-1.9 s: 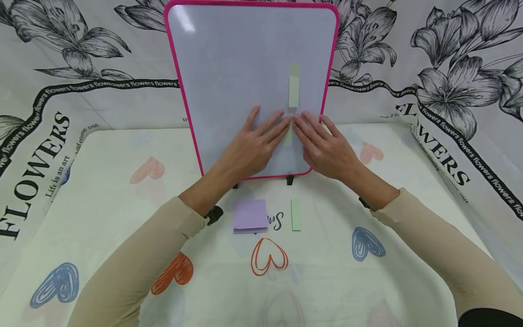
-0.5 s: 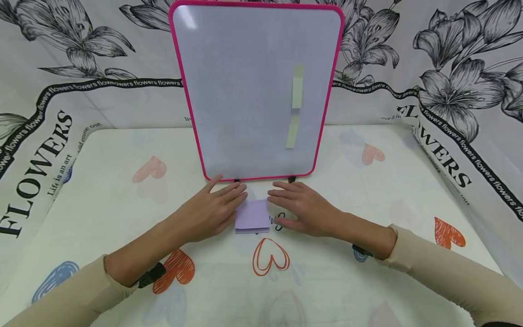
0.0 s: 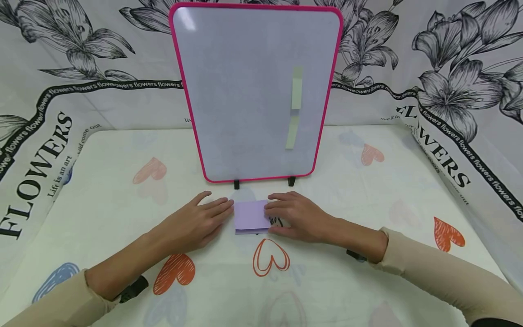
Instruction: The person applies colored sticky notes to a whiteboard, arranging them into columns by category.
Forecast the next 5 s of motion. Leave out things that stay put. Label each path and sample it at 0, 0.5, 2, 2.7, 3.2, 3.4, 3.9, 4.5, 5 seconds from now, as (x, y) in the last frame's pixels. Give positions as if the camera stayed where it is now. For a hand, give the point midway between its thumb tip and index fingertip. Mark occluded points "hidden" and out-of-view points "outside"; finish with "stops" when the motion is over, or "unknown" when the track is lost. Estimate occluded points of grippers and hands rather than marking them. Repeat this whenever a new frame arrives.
purple square sticky note: (252, 215) (252, 215) (251, 210) (252, 209) (251, 202) (252, 196) (251, 191) (251, 161) (251, 109)
left hand: (220, 219) (221, 228) (225, 237) (228, 230) stops
right hand: (263, 225) (261, 227) (262, 218) (263, 218) (262, 203) (262, 198) (261, 186) (263, 158) (270, 110)

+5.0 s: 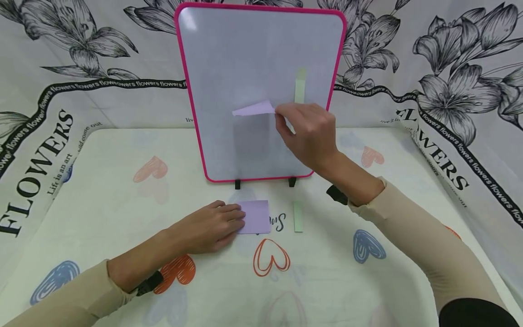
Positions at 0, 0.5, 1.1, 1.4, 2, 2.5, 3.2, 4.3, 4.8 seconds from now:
purple square sticky note: (255, 109) (257, 78) (256, 73) (256, 78) (257, 83) stops
left hand: (232, 231) (232, 231) (233, 231) (235, 229) (215, 117) (239, 94) (236, 92) stops
right hand: (273, 111) (277, 82) (277, 80) (276, 87) (273, 93) (271, 95) (243, 94) unknown

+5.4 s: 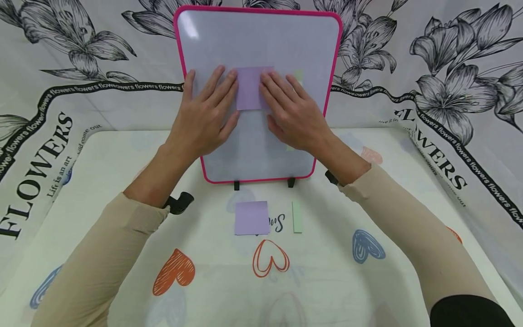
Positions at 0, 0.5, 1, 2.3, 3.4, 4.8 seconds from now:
purple square sticky note: (252, 218) (252, 218) (252, 218) (252, 218) (250, 213) (251, 202)
left hand: (231, 97) (227, 107) (219, 154) (227, 218) stops
right hand: (258, 99) (260, 119) (259, 173) (261, 224) (257, 223) (261, 199)

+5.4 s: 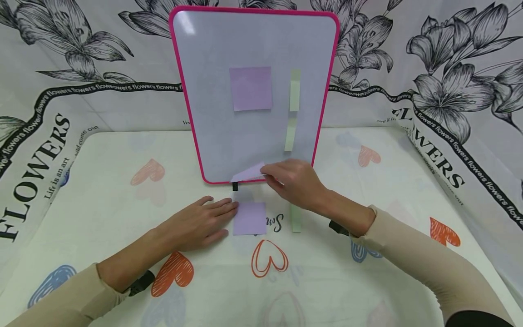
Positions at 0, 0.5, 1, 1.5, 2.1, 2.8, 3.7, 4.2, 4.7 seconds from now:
purple square sticky note: (250, 174) (250, 144) (248, 129) stops
left hand: (226, 222) (226, 223) (226, 223) (226, 223) (214, 179) (221, 138) stops
right hand: (259, 176) (263, 149) (259, 136) (257, 134) (257, 135) (257, 136) (239, 138) (242, 137) (256, 135)

